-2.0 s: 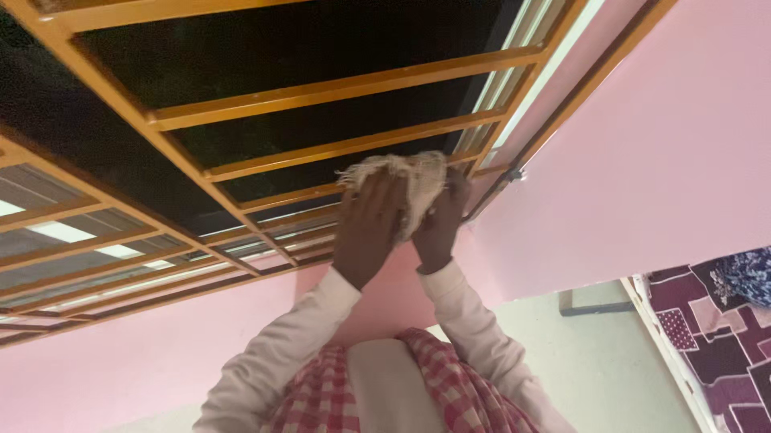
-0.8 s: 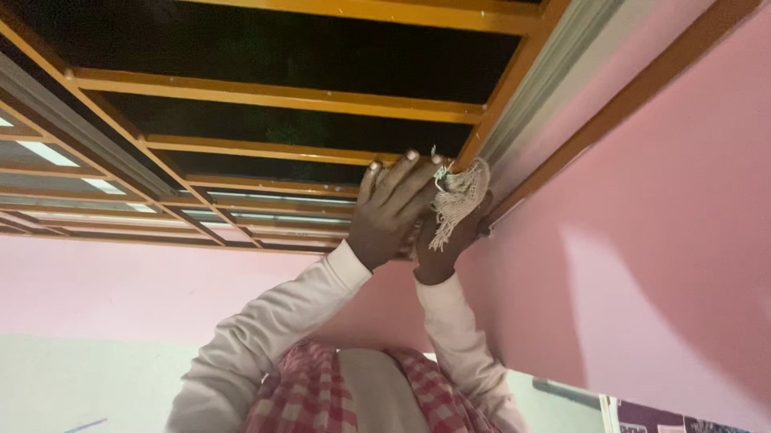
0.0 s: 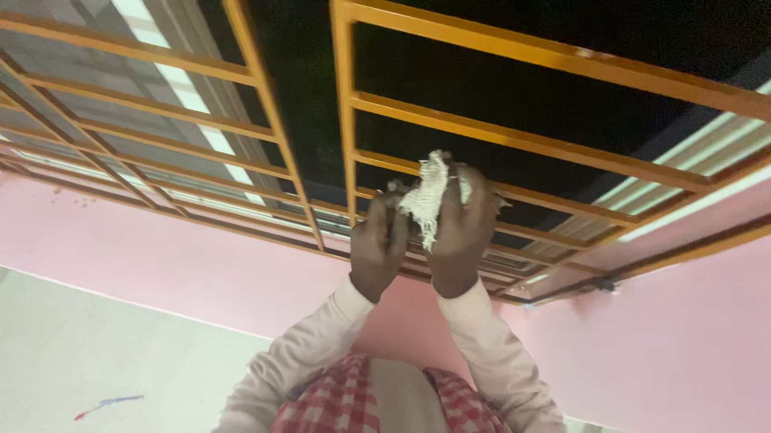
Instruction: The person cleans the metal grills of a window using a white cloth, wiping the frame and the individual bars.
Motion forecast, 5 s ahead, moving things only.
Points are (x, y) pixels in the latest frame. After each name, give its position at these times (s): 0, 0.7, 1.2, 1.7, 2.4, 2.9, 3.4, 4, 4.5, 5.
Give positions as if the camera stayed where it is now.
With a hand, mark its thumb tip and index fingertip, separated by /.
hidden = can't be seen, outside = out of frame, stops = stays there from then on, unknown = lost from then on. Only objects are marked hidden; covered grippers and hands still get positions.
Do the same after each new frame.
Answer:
frayed off-white cloth: (431, 195) (342, 119) (364, 107) (475, 115) (694, 206) (753, 171) outside (539, 63) (281, 59) (343, 66)
left hand: (401, 213)/(400, 199) (330, 149)/(312, 104) (354, 146)/(343, 91) (457, 174)/(455, 113) (636, 239)/(698, 192) (648, 219)/(718, 177) (676, 192)/(734, 155) (491, 144)/(489, 112) (299, 129)/(284, 85) (348, 128)/(346, 75)
right hand: (442, 181)/(444, 163) (345, 124)/(365, 104) (367, 122)/(376, 99) (486, 165)/(504, 121) (677, 215)/(721, 196) (740, 186)/outside outside (535, 71)/(574, 11) (292, 47)/outside (334, 73)/(323, 34)

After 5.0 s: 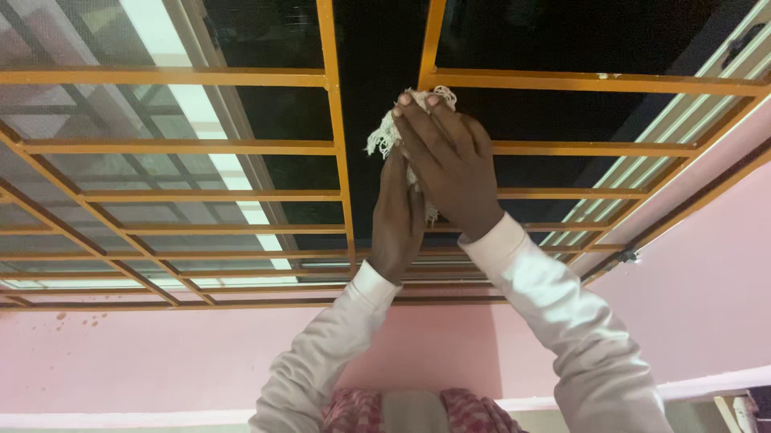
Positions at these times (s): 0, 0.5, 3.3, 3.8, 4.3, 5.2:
frayed off-white cloth: (404, 126) (458, 28) hidden outside outside (505, 102)
left hand: (413, 175)/(400, 134) (462, 52)/outside outside (400, 35)/(401, 5) outside (491, 129)/(498, 94)
right hand: (398, 133)/(392, 105) (492, 2)/outside unknown

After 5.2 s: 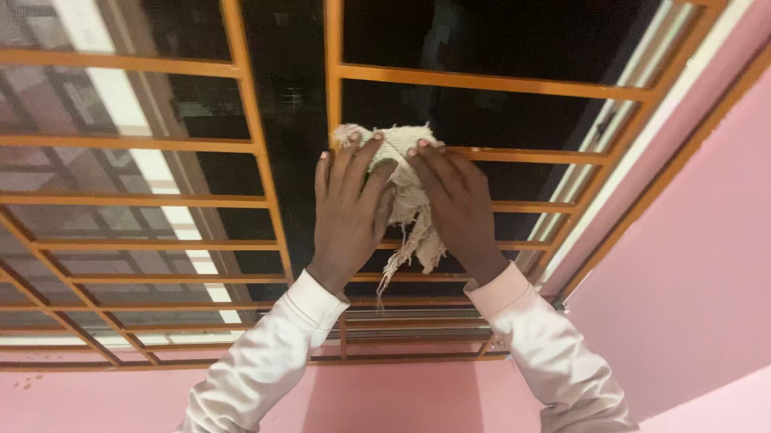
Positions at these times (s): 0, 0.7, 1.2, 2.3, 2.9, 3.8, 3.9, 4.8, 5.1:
frayed off-white cloth: (401, 168) (642, 214) (563, 275) (412, 354) (309, 373) (315, 335) (320, 336) (373, 367) (444, 384)
left hand: (391, 188)/(390, 162) (462, 314)/(466, 306) (411, 409)/(412, 402) (364, 415)/(361, 386) (287, 372)/(301, 357) (308, 347)/(303, 328) (313, 347)/(310, 327) (363, 383)/(359, 364) (436, 388)/(429, 370)
right hand: (431, 182)/(414, 153) (675, 211)/(700, 179) (578, 272)/(587, 256) (424, 360)/(426, 337) (331, 394)/(327, 360) (332, 354)/(323, 328) (336, 363)/(336, 334) (388, 395)/(389, 373) (455, 405)/(460, 382)

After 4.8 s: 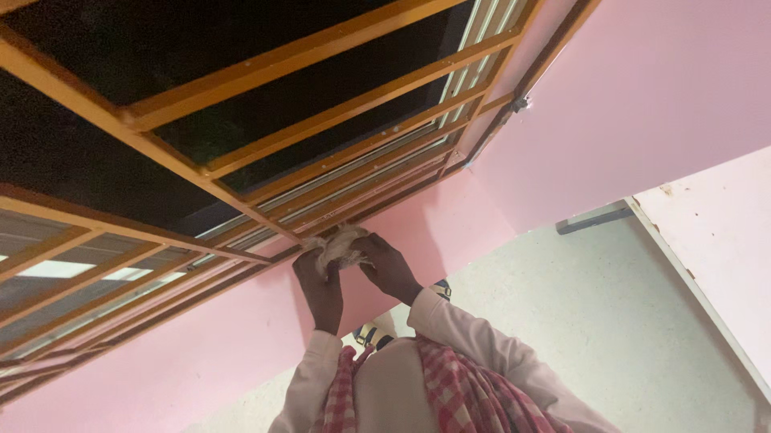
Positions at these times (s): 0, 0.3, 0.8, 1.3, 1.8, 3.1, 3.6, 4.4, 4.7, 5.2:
frayed off-white cloth: (337, 247) (413, 230) (486, 148) (468, 166) (440, 189) (234, 274) (203, 264) (301, 322) (311, 361) outside
left hand: (334, 265)/(322, 252) (406, 236)/(394, 222) (485, 170)/(480, 145) (462, 182)/(454, 169) (435, 202)/(423, 197) (228, 281)/(212, 269) (218, 292)/(179, 277) (311, 334)/(282, 330) (300, 381)/(286, 379) outside
right hand: (363, 265)/(355, 246) (429, 242)/(427, 222) (493, 167)/(502, 142) (476, 188)/(480, 166) (446, 200)/(452, 175) (238, 273)/(233, 254) (237, 274)/(228, 258) (318, 316)/(304, 313) (313, 343)/(298, 343) (233, 386)/(230, 388)

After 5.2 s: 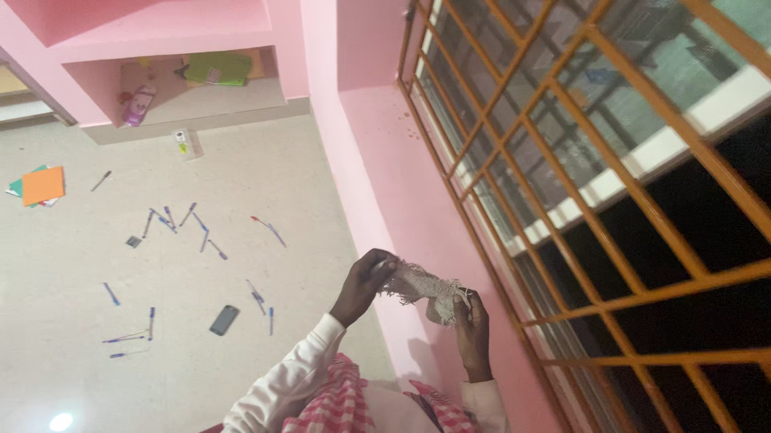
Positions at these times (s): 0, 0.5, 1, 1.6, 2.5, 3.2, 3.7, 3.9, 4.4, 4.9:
frayed off-white cloth: (422, 289) (300, 258) (258, 206) (224, 179) (85, 264) outside outside outside outside outside
left hand: (392, 264)/(396, 265) (306, 215)/(311, 213) (240, 183)/(239, 180) (202, 161)/(200, 159) (3, 305)/outside outside outside outside outside outside
right hand: (457, 297)/(450, 291) (323, 243)/(328, 218) (279, 203)/(279, 204) (240, 212)/(234, 210) (117, 233)/(126, 238) outside outside outside outside outside

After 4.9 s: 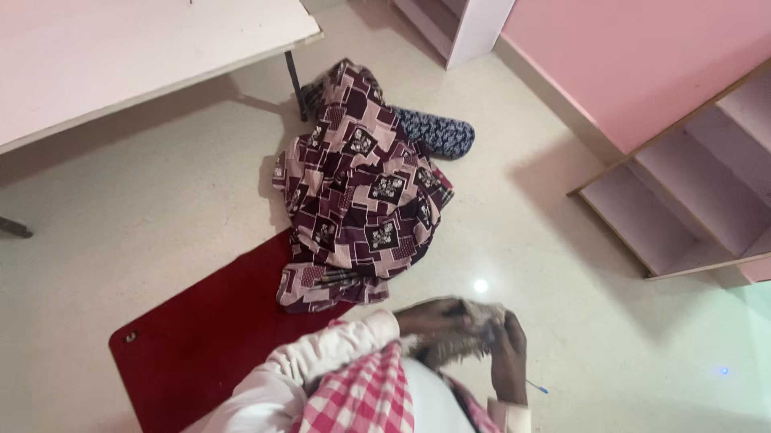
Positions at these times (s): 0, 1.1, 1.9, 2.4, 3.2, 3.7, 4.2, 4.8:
frayed off-white cloth: (464, 331) (607, 170) (611, 55) outside outside outside outside outside
left hand: (467, 322)/(470, 317) (602, 154)/(596, 152) (602, 44)/(600, 44) outside outside outside outside outside
right hand: (494, 320)/(487, 315) (637, 177)/(628, 174) (627, 53)/(620, 53) outside outside outside outside outside

